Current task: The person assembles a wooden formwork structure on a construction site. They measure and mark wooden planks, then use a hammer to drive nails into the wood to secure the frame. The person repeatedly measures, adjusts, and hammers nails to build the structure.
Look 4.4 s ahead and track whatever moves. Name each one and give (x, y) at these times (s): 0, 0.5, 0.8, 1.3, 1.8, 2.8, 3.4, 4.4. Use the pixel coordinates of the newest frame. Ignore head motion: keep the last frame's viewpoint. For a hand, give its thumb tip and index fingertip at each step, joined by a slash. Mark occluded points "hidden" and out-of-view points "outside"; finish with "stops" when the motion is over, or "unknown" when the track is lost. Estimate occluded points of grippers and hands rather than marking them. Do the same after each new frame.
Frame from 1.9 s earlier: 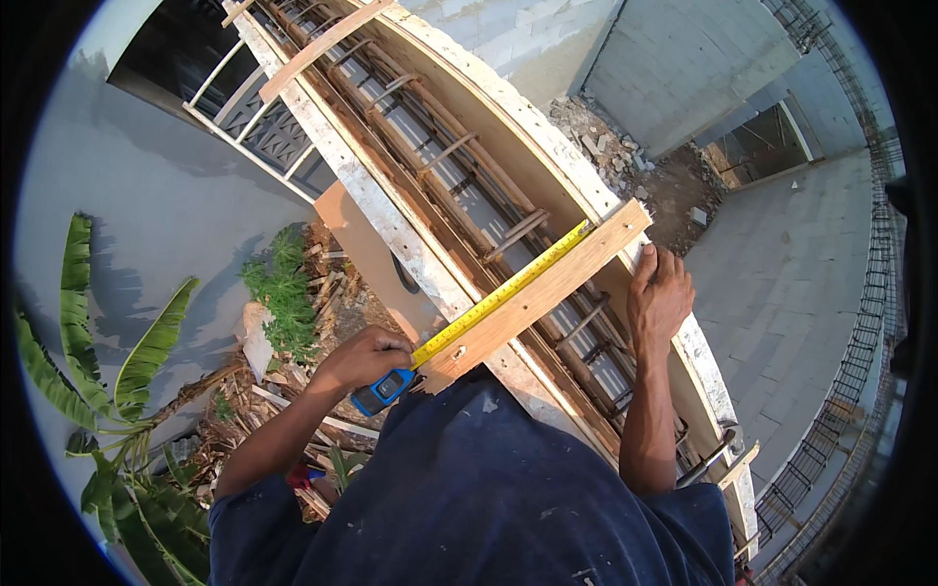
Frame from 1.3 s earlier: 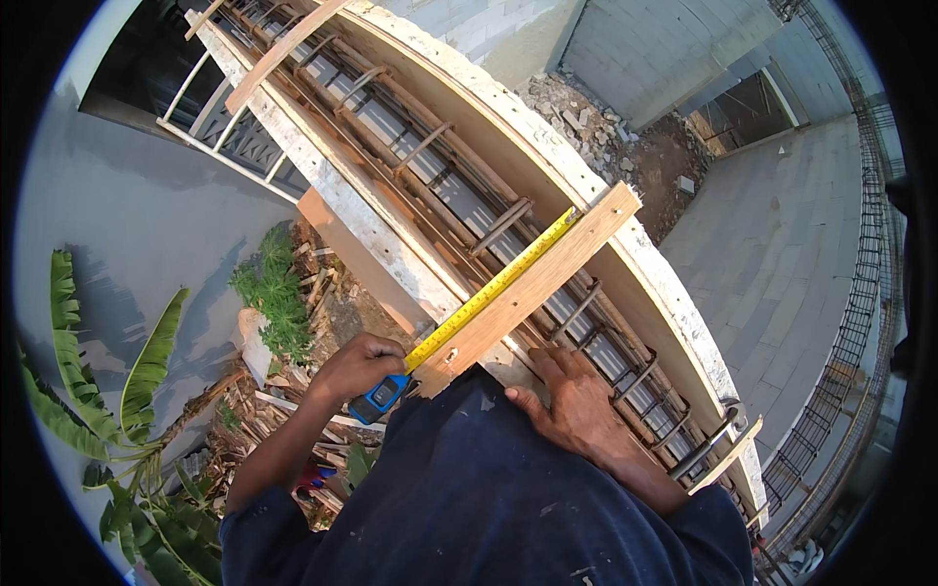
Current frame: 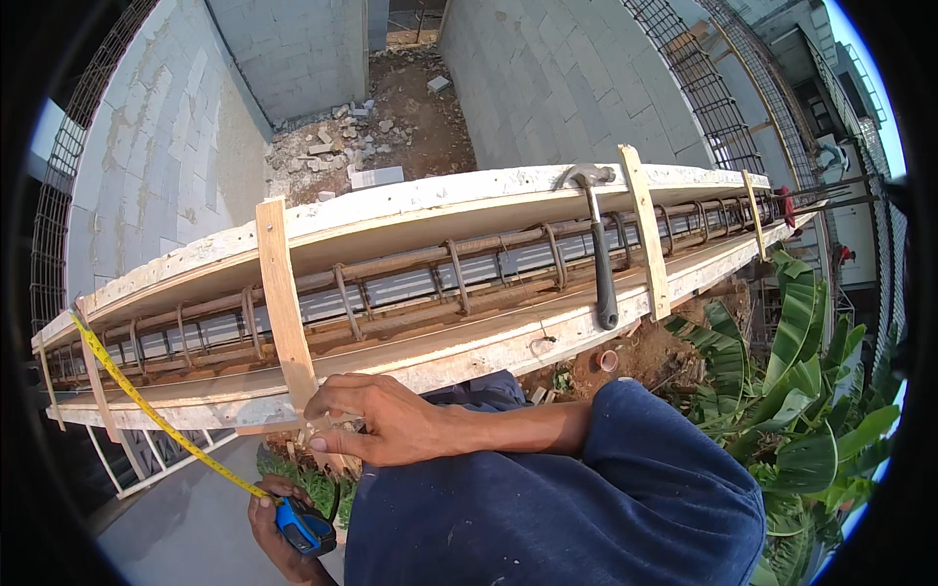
blue tape measure: (303, 527) (399, 437) (489, 376) (726, 232) (666, 172) (668, 168) (668, 187) (668, 187)
claw hammer with black grip: (599, 242) (599, 242) (599, 242) (599, 242) (599, 242) (599, 242) (603, 229) (463, 352)
left hand: (264, 495)/(284, 486) (335, 378)/(365, 359) (423, 323)/(430, 299) (417, 385)/(411, 359) (403, 387)/(396, 364) (335, 410)/(323, 406) (379, 450)/(377, 444) (399, 437)/(390, 429)
right hand: (319, 442)/(320, 416) (380, 368)/(373, 342) (450, 413)/(445, 309) (712, 227)/(718, 216) (644, 199)/(669, 156) (675, 190)/(672, 183) (590, 178)/(590, 185) (465, 337)/(466, 316)

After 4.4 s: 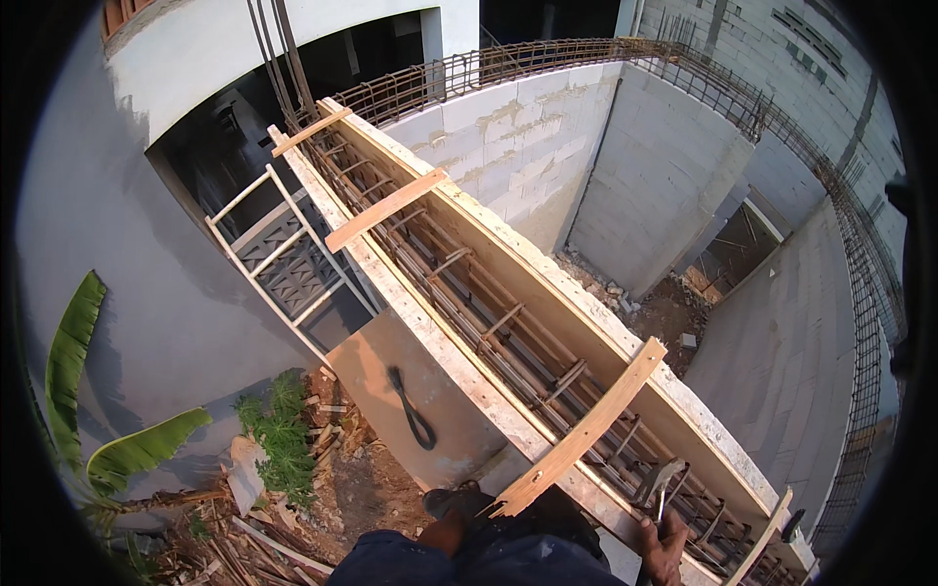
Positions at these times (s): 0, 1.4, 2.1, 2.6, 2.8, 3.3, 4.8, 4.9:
claw hammer with black grip: (657, 524) (656, 519) (609, 488) (628, 491) (624, 490) (645, 483) stops
steel nail: hidden hidden (555, 491) (553, 472) (553, 465) (551, 450) (555, 461) (555, 461)
steel nail: hidden hidden (538, 497) hidden hidden hidden (461, 450) (467, 449)
left hand: (460, 524)/(458, 513) (390, 451)/(396, 472) (502, 447)/(516, 473) (547, 499)/(542, 494) (575, 508)/(569, 495) (555, 453)/(546, 453) (489, 436)/(480, 456) (501, 439)/(488, 460)
right hand: (645, 521)/(651, 511) (625, 515)/(624, 516) (559, 489)/(561, 485) (595, 501)/(597, 503) (585, 501)/(589, 499) (626, 483)/(624, 467) (639, 485)/(626, 478) (637, 487)/(624, 478)

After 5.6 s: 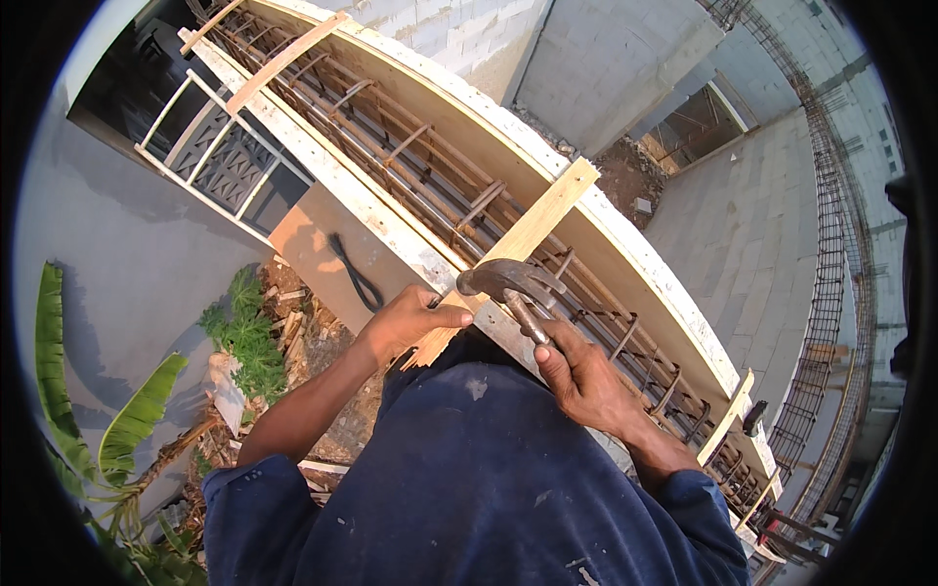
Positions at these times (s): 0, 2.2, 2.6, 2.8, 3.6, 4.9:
claw hammer with black grip: (539, 334) (525, 355) (525, 351) (584, 392) (418, 303) (435, 130)
steel nail: (434, 302) (449, 298) (448, 299) (447, 300) (393, 334) (244, 92)
left hand: (470, 314)/(457, 323) (475, 327)/(467, 325) (475, 324)/(470, 319) (476, 324)/(469, 328) (339, 296)/(427, 281) (251, 86)/(250, 89)
right hand: (539, 352)/(536, 319) (508, 359)/(534, 382) (519, 369)/(538, 385) (546, 414)/(546, 402) (404, 335)/(414, 327) (428, 144)/(438, 154)

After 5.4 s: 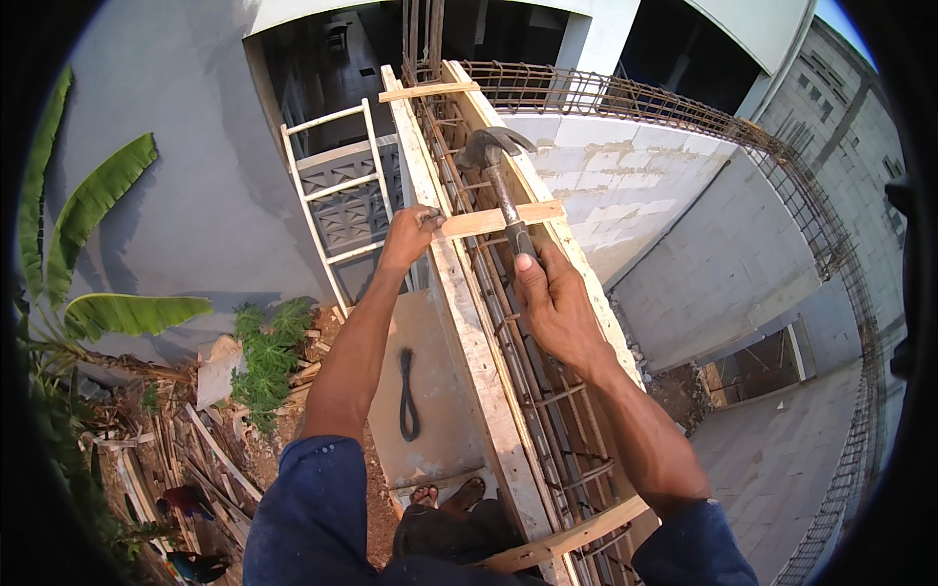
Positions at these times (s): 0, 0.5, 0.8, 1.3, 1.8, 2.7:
claw hammer with black grip: (514, 223) (478, 230) (481, 235) (484, 219) (521, 171) (601, 98)
steel nail: (432, 218) (436, 218) (435, 219) (450, 228) (450, 228) hidden
left hand: (440, 218)/(437, 218) (441, 221)/(435, 218) (440, 222)/(434, 219) (434, 223)/(438, 247) (428, 225)/(435, 238) (421, 225)/(431, 248)
right hand: (520, 257)/(517, 256) (484, 240)/(494, 256) (487, 243)/(499, 255) (494, 238)/(500, 244) (503, 207)/(511, 226) (574, 146)/(549, 172)

